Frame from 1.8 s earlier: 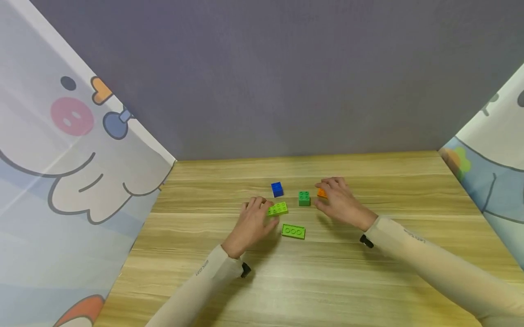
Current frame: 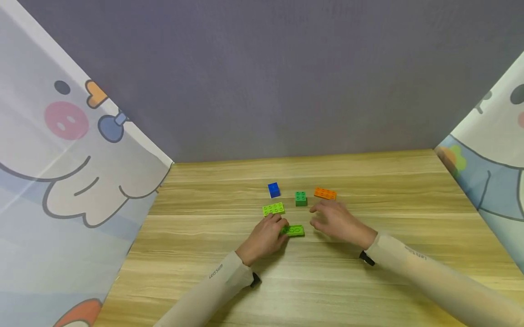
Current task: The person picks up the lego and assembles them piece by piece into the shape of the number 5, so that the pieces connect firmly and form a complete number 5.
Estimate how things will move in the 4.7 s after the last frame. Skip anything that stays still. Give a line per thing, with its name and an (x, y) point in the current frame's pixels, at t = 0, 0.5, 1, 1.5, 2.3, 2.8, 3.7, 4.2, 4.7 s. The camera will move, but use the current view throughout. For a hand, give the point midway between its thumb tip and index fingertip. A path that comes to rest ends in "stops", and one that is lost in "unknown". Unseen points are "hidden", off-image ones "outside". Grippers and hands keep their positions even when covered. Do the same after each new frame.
left hand: (288, 237) (291, 234) (289, 232) (288, 230) (288, 233) (281, 218) (289, 233) (290, 225) (290, 209)
right hand: (312, 221) (307, 230) (305, 233) (305, 234) (309, 211) (305, 200) (302, 198) (303, 199) (300, 202)

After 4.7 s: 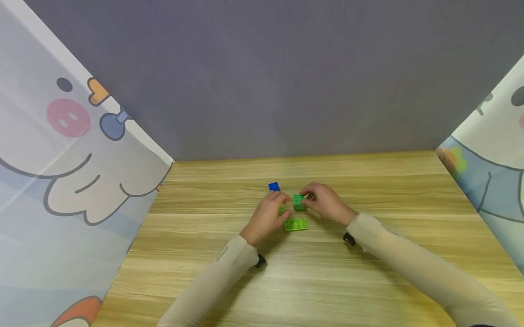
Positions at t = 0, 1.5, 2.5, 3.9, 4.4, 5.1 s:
lime green flat lego plate: (296, 224) (296, 224) (299, 227) (298, 226) (298, 218) (292, 211)
green square lego brick: (299, 202) (300, 209) (300, 218) (299, 219) (301, 211) (299, 206)
left hand: (291, 208) (298, 211) (298, 222) (298, 222) (298, 213) (286, 206)
right hand: (301, 202) (304, 211) (304, 221) (303, 222) (303, 214) (301, 207)

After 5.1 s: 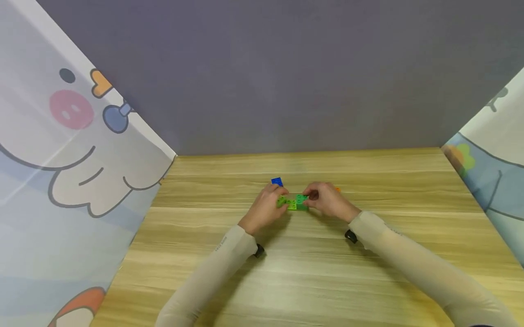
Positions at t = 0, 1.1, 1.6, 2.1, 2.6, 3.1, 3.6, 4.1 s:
lime green flat lego plate: (282, 201) (277, 201) (277, 201) (278, 197) (286, 194) (291, 194) (296, 194) (296, 196)
left hand: (289, 201) (273, 207) (273, 208) (272, 202) (282, 200) (287, 198) stops
right hand: (304, 203) (304, 199) (304, 199) (300, 197) (297, 194) (299, 195) (304, 197) (305, 197)

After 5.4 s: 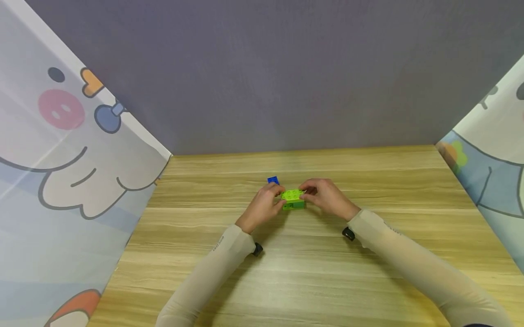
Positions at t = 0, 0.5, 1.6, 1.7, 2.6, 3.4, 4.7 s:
left hand: (286, 199) (287, 199) (286, 195) (286, 195) (281, 189) (272, 182) (273, 180)

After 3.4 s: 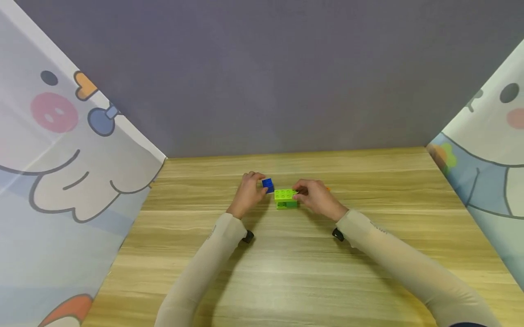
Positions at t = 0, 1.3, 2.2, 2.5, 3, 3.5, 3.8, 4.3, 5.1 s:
blue square lego brick: (268, 185) (268, 181) (275, 188) (276, 190) stops
left hand: (266, 184) (266, 182) (274, 189) (275, 191) stops

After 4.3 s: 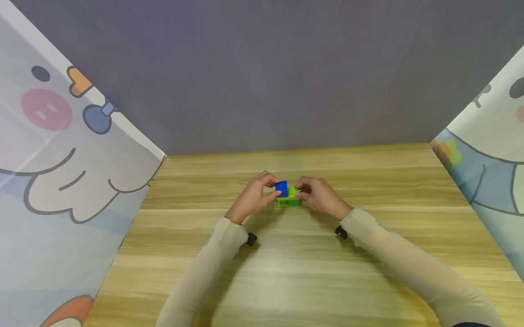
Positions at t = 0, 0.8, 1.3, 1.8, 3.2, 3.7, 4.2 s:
orange flat lego plate: hidden hidden (317, 188) (321, 187) (321, 186) (315, 175) (308, 172)
right hand: (297, 196) (297, 194) (310, 191) (325, 189) (330, 190) (324, 181) (318, 178)

